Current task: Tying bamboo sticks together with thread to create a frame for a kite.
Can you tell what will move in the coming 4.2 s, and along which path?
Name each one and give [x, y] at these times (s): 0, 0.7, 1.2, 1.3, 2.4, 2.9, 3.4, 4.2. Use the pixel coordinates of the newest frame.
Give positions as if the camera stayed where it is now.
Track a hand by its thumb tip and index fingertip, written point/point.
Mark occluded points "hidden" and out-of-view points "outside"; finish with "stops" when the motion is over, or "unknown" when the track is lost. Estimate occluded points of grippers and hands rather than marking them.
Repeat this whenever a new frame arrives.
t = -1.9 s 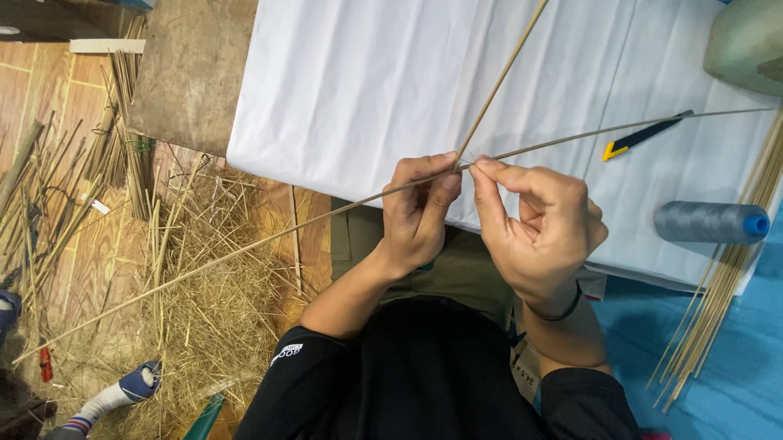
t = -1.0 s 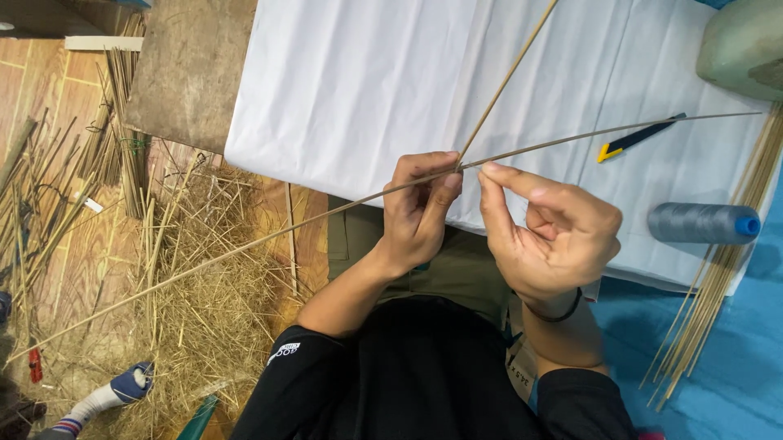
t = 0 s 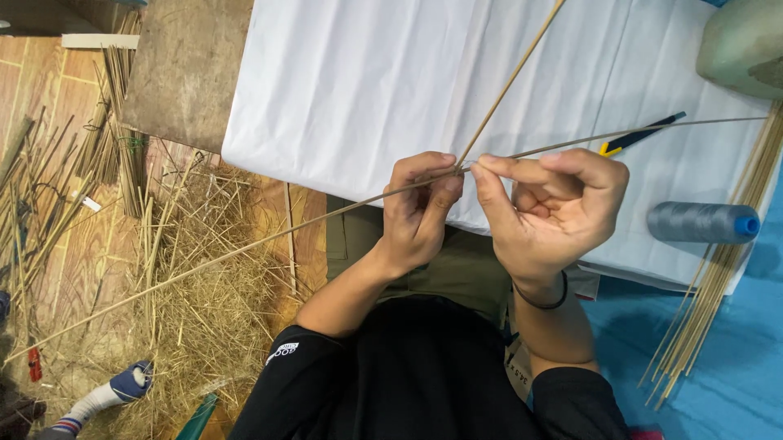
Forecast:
crossed bamboo stick kite frame: [458, 169] [457, 170] [459, 171] [460, 172] [462, 170] [461, 171] [436, 162] [441, 168]
left hand: [457, 182]/[448, 159] [456, 182]/[448, 156] [460, 185]/[452, 158] [461, 186]/[453, 159] [456, 184]/[454, 169] [454, 184]/[453, 169] [437, 171]/[432, 153] [441, 174]/[442, 166]
right hand: [484, 164]/[554, 161] [472, 181]/[543, 164] [468, 181]/[538, 163] [470, 180]/[538, 167] [544, 241]/[603, 243] [611, 322]/[699, 345] [548, 244]/[581, 223] [480, 182]/[457, 159]

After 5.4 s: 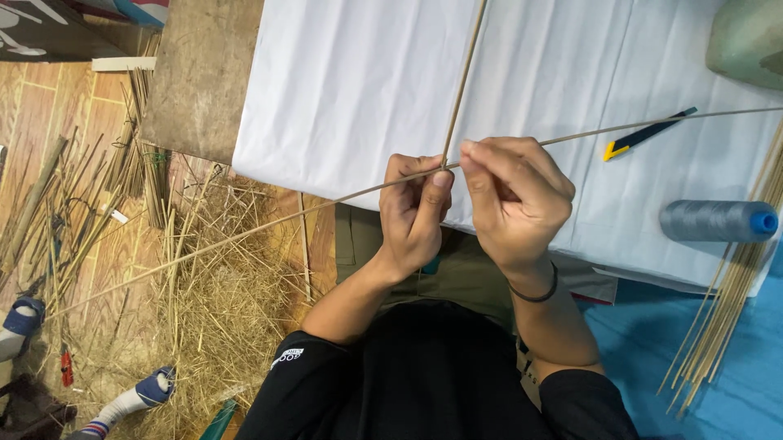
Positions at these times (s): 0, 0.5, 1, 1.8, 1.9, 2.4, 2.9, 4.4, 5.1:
crossed bamboo stick kite frame: [443, 167] [445, 165] [452, 167] [459, 169] [458, 170] [451, 170] [443, 151] [420, 132] [409, 137]
black and yellow utility knife: [646, 133] [646, 133] [646, 133] [646, 133] [646, 133] [646, 133] [646, 133] [600, 181] [489, 158]
left hand: [441, 173]/[444, 163] [443, 171]/[445, 159] [450, 173]/[444, 154] [457, 185]/[456, 165] [454, 185]/[454, 168] [449, 182]/[446, 169] [442, 163]/[438, 149] [431, 143]/[436, 145] [435, 151]/[439, 143]
right hand: [466, 153]/[466, 149] [461, 146]/[486, 147] [472, 143]/[475, 157] [480, 182]/[473, 175] [481, 181]/[472, 174] [492, 198]/[494, 179] [527, 231]/[536, 224] [599, 204]/[612, 164] [518, 173]/[477, 148]

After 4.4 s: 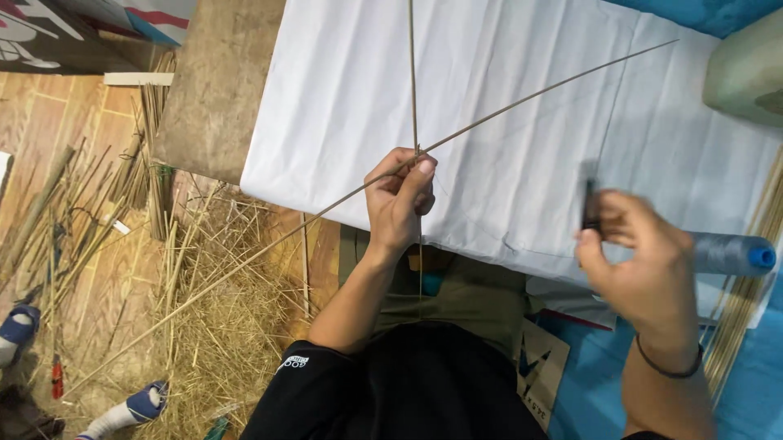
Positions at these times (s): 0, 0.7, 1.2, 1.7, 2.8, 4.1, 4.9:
crossed bamboo stick kite frame: [417, 155] [407, 159] [408, 162] [395, 154] [472, 206] [474, 97] [467, 97]
black and yellow utility knife: [591, 208] [473, 185] [472, 186] [570, 214] [618, 358] stops
left hand: [427, 166]/[432, 168] [431, 174]/[435, 166] [434, 175]/[436, 176] [428, 166]/[433, 162] [459, 221]/[465, 218] [414, 287]/[425, 281] [417, 287]/[426, 284]
right hand: [590, 230]/[603, 192] [508, 199]/[469, 174] [508, 192]/[468, 170] [586, 220]/[581, 184] [569, 250]/[594, 220] [524, 126]/[519, 125] [509, 116]/[505, 130]

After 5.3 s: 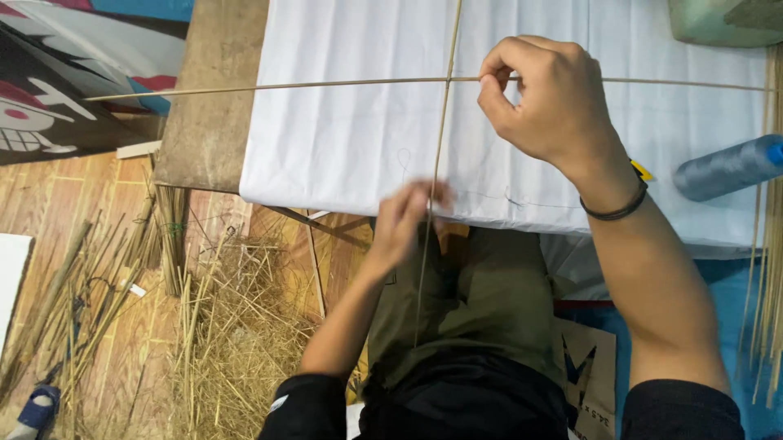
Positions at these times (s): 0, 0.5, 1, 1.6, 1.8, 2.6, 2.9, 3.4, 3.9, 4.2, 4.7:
crossed bamboo stick kite frame: [448, 79] [432, 98] [431, 97] [438, 100] [437, 100] [436, 102] [433, 104] [454, 116] [428, 182] [406, 206] [399, 168]
left hand: [427, 196]/[450, 187] [427, 116]/[430, 108] [427, 113]/[428, 109] [432, 116]/[433, 113] [431, 115]/[434, 111] [429, 117]/[428, 113] [429, 119]/[422, 101] [442, 138]/[450, 111] [419, 201]/[421, 176] [401, 222]/[399, 198] [393, 189]/[395, 176]
right hand: [494, 77]/[490, 83] [455, 95]/[457, 100] [451, 92]/[453, 100] [454, 100]/[457, 105] [453, 100]/[460, 103] [448, 93]/[447, 97] [445, 97]/[449, 100] [467, 107]/[476, 109] [445, 182]/[455, 177] [418, 202]/[432, 197] [405, 170]/[415, 157]

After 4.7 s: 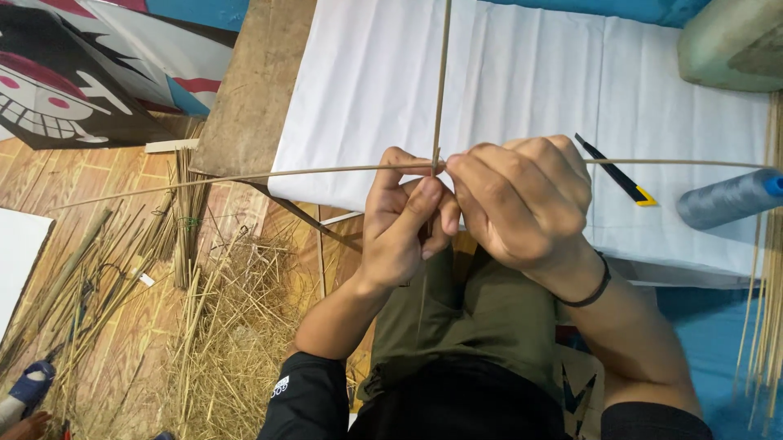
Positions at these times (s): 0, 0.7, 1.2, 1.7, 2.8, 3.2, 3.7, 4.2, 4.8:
crossed bamboo stick kite frame: [436, 165] [404, 107] [403, 83] [419, 66] [413, 110] [406, 115] [404, 137] stops
left hand: [427, 185]/[430, 174] [403, 120]/[417, 96] [387, 88]/[409, 70] [410, 62]/[413, 36] [384, 82]/[391, 71] [377, 78]/[386, 74] [372, 77]/[384, 84] [378, 79]/[387, 84] [382, 80]/[388, 86]
right hand: [442, 167]/[454, 154] [413, 308]/[414, 284] [417, 325]/[407, 319] [497, 352]/[489, 324] outside/[469, 398] [511, 428]/[496, 384] [470, 426]/[461, 395] [464, 411]/[451, 381] [435, 411]/[422, 384]

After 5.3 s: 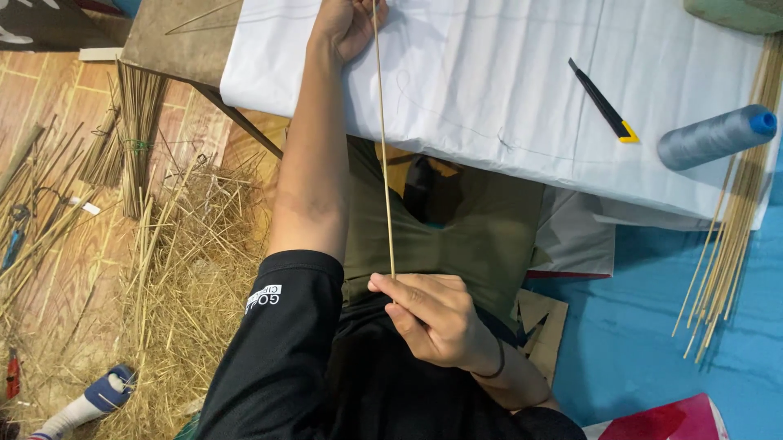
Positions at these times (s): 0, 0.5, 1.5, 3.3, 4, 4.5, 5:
crossed bamboo stick kite frame: [377, 37] [374, 40] [377, 36] outside outside outside outside
right hand: [388, 306]/[376, 278] [382, 304]/[371, 278] [387, 306]/[377, 281] [546, 312]/[550, 292] [522, 216]/[539, 167] [507, 176]/[492, 144] [476, 229]/[458, 207]

